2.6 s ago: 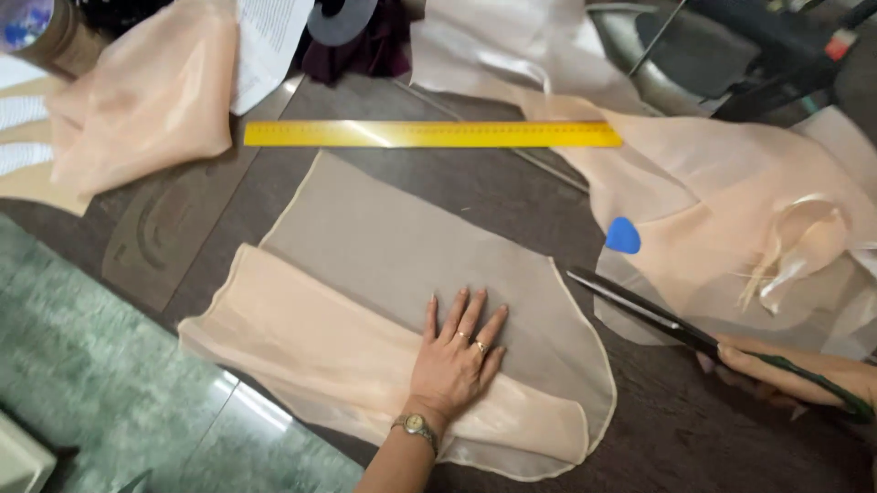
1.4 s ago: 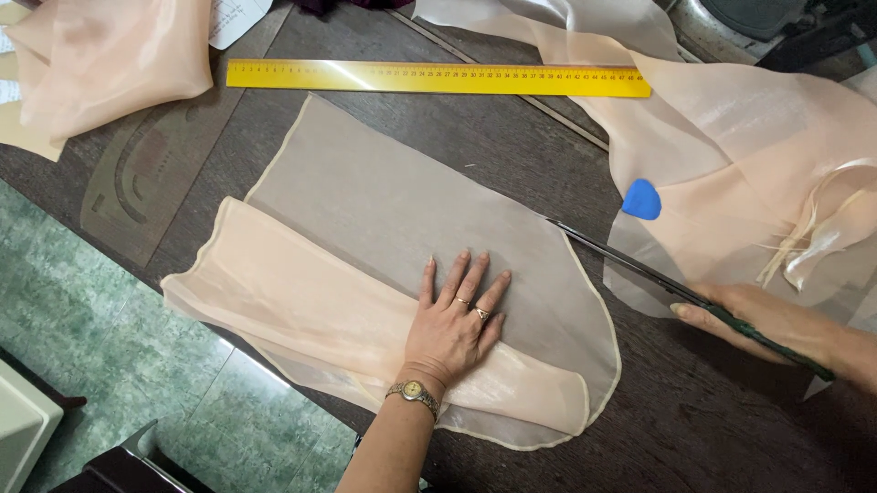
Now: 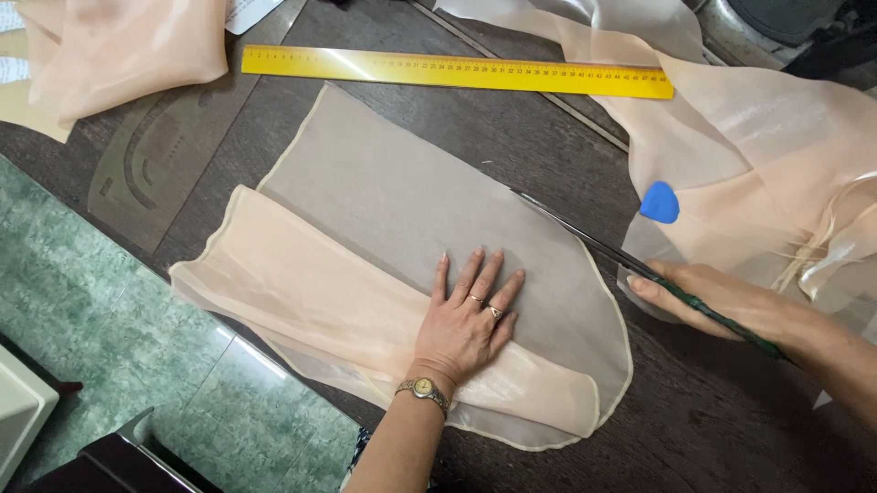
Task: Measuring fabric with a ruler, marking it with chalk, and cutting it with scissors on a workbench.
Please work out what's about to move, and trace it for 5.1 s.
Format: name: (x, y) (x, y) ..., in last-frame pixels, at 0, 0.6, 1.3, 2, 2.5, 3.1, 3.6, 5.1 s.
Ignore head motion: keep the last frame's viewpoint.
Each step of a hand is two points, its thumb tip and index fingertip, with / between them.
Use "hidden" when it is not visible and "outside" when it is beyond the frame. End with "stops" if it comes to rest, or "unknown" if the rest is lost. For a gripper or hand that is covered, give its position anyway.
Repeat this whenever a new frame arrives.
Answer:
green-handled scissors: (665, 283) (660, 278) (622, 258) (593, 241) (592, 237) (564, 222) (561, 218) (527, 198)
right hand: (633, 286)/(652, 308) (633, 284)/(643, 305) (596, 266)/(629, 285) (561, 244)/(599, 265) (566, 243)/(603, 262) (532, 215)/(563, 248) (528, 213)/(563, 243) (492, 200)/(529, 226)

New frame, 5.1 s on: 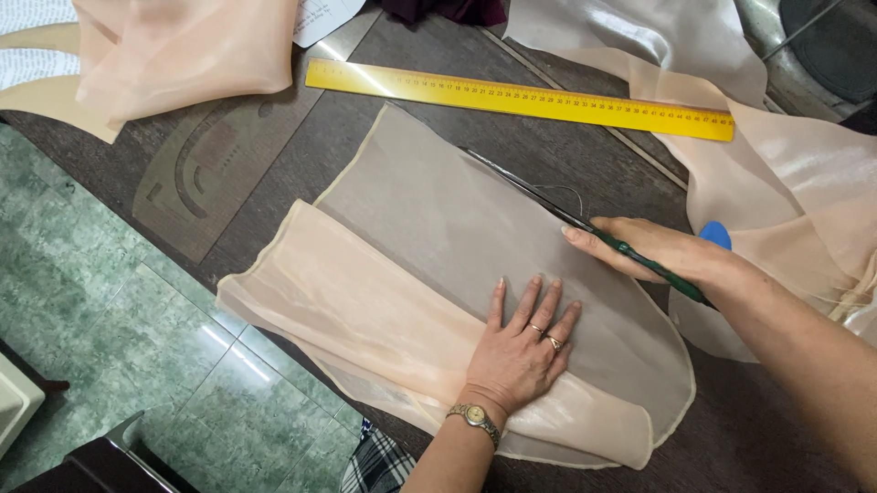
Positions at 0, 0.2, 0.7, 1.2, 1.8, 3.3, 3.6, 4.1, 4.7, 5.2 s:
green-handled scissors: (596, 233) (595, 233) (589, 229) (574, 225) (549, 214) (524, 201) (506, 190) (499, 185) (504, 185) (758, 416)
left hand: (573, 345)/(579, 303) (571, 346)/(579, 304) (569, 342)/(576, 302) (566, 346)/(574, 303) (420, 172)/(397, 123) (421, 175)/(392, 122) (421, 176)/(391, 122) (420, 175)/(391, 122) (420, 173)/(392, 122) (411, 179)/(390, 134)
right hand: (565, 233)/(591, 259) (564, 235)/(601, 261) (560, 234)/(589, 256) (544, 228)/(585, 254) (517, 212)/(550, 221) (509, 199)/(542, 233) (484, 192)/(521, 225) (475, 184)/(515, 216) (480, 187)/(528, 213) (716, 418)/(754, 441)

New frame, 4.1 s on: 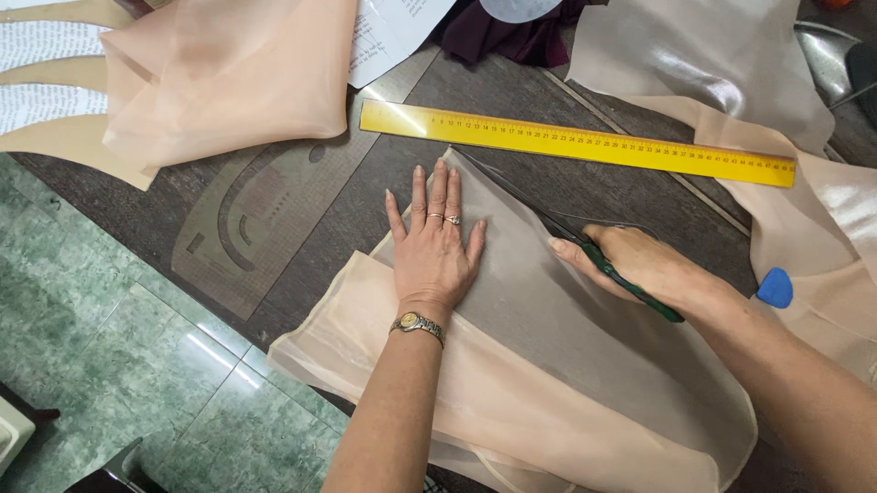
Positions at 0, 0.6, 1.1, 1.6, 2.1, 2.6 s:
green-handled scissors: (582, 244) (594, 245) (845, 473) (829, 488) outside outside
thin fabric sliver: (614, 223) (614, 223) (614, 223) (614, 223) (614, 223) (540, 187)
left hand: (485, 224)/(455, 170) (485, 222)/(456, 169) (481, 232)/(459, 185) (487, 233)/(463, 180) (471, 218)/(472, 176) (469, 217)/(470, 177)
right hand: (552, 239)/(587, 268) (558, 243)/(603, 267) (783, 464)/(817, 484) (767, 484)/(819, 492) (730, 301)/(741, 290) (568, 195)/(567, 188)

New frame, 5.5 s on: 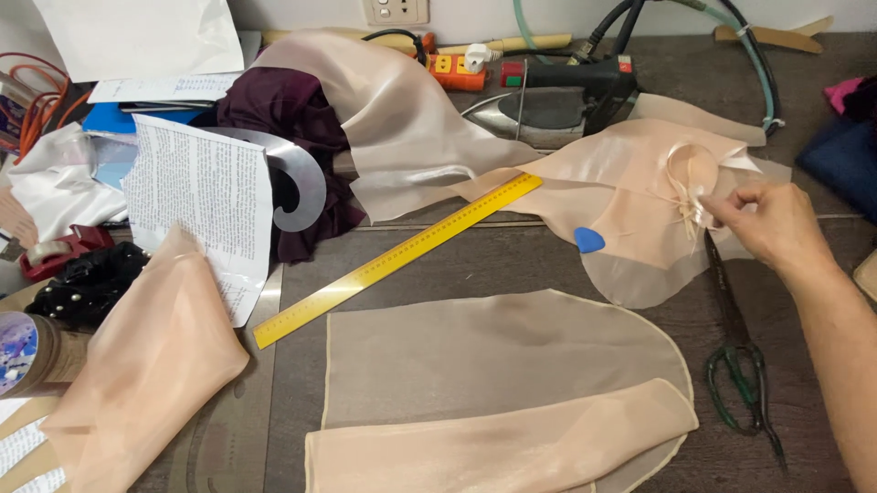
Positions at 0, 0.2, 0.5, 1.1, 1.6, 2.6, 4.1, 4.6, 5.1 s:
hemmed peach sleeve fabric: (500, 425) (500, 425) (500, 425) (496, 457) (493, 402) (522, 399) (519, 375) stops
small bundle of peach fabric trimmings: (692, 185) (692, 185) (692, 185) (692, 185) (692, 185) (692, 185) (689, 178) (805, 232) outside
right hand: (702, 207)/(719, 225) (686, 260)/(686, 216) (650, 358)/(648, 350) (637, 437)/(628, 435) (618, 376)/(611, 347) (603, 339)/(604, 342) (669, 220)/(669, 203) (817, 243)/(822, 233) outside

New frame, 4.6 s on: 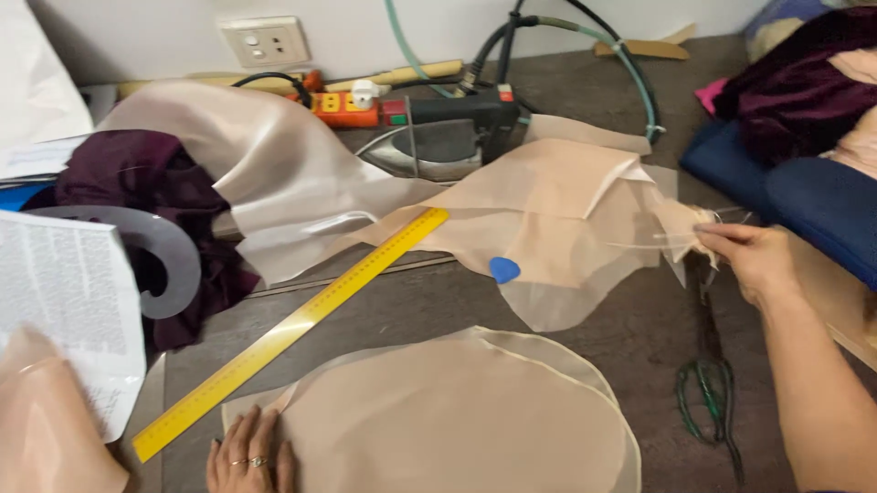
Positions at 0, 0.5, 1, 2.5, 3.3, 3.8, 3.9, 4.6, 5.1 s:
yellow ruler: (295, 329) (295, 329) (295, 329) (295, 329) (295, 329) (299, 325) (299, 324) (182, 296) (33, 356)
blue tailor's chalk: (504, 270) (504, 270) (504, 270) (504, 270) (678, 232) (709, 247) stops
small bundle of peach fabric trimmings: (688, 230) (774, 295) (762, 297) (711, 303) stops
large sheer peach fabric offcut: (555, 219) (555, 219) (555, 219) (555, 219) (555, 219) (555, 219) (555, 219) (549, 210) (501, 237)
left hand: (285, 443)/(271, 411) (282, 442)/(271, 412) (285, 443)/(271, 411) (286, 448)/(272, 412) (284, 449)/(271, 413) (252, 396)/(241, 371) (255, 370)/(235, 349) (135, 443)/(134, 453) (98, 451)/(38, 455)
right hand: (701, 237)/(704, 227) (784, 330)/(795, 321) (766, 322)/(757, 311) (616, 254)/(615, 257) (668, 228)/(689, 217) (708, 240)/(725, 233) (712, 232)/(726, 229) (464, 231)/(456, 219) (360, 302)/(346, 291)

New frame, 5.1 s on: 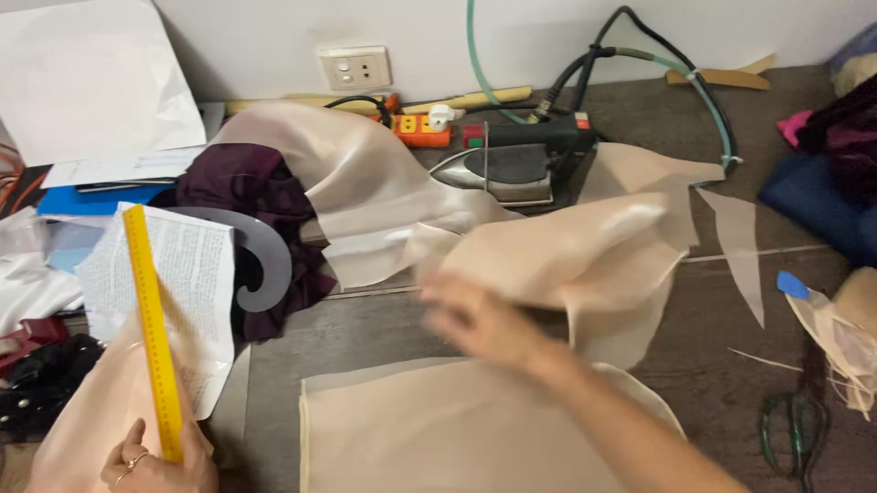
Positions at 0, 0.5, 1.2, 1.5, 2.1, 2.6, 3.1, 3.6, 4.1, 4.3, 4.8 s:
large sheer peach fabric offcut: (575, 260) (519, 288) (484, 219) (414, 289) (375, 349) (392, 328) (396, 305) (339, 320) (368, 307) (414, 245) (469, 228)
left hand: (190, 426)/(143, 424) (347, 344)/(326, 329) (240, 209)/(226, 215) (241, 294)/(258, 288) (319, 312)/(321, 292) (384, 249)/(361, 235) (320, 190)/(327, 190) (261, 198)/(285, 210) (233, 172)/(240, 186) (179, 156)/(183, 167) (279, 321)/(286, 316)
right hand: (436, 312)/(423, 301) (564, 340)/(552, 330) (761, 320)/(757, 316) (545, 474)/(545, 469) (459, 386)/(462, 391) (453, 384)/(457, 360) (452, 351)/(455, 323) (434, 368)/(423, 340) (481, 378)/(479, 378) (562, 190)/(561, 185) (560, 295)/(552, 291)

